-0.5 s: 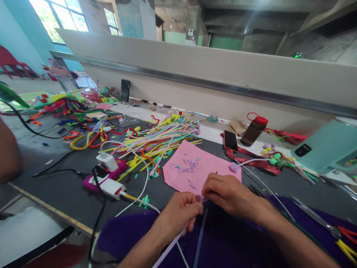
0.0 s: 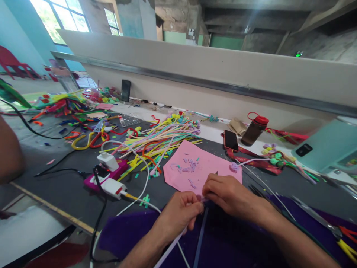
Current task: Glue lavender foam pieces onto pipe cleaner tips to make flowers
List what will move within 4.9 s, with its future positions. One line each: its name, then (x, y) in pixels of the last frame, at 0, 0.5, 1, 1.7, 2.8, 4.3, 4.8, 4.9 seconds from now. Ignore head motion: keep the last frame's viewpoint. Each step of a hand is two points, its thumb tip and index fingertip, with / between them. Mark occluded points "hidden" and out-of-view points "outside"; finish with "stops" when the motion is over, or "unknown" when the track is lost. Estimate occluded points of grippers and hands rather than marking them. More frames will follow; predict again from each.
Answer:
lavender pipe cleaner with foam flower tip: (180, 236) (180, 236) (181, 234) (180, 225) (195, 207) (200, 204) stops
left hand: (203, 206)/(200, 212) (204, 205)/(200, 213) (205, 203)/(201, 211) (201, 201)/(203, 210) (198, 188)/(199, 181) (191, 178)/(197, 180) (195, 182)/(198, 185) (198, 183)/(200, 187)
right hand: (209, 195)/(206, 199) (210, 195)/(208, 199) (211, 191)/(206, 193) (210, 208)/(195, 197) (195, 195)/(192, 201) (195, 195)/(197, 203) (210, 178)/(209, 180) (211, 179)/(210, 180)

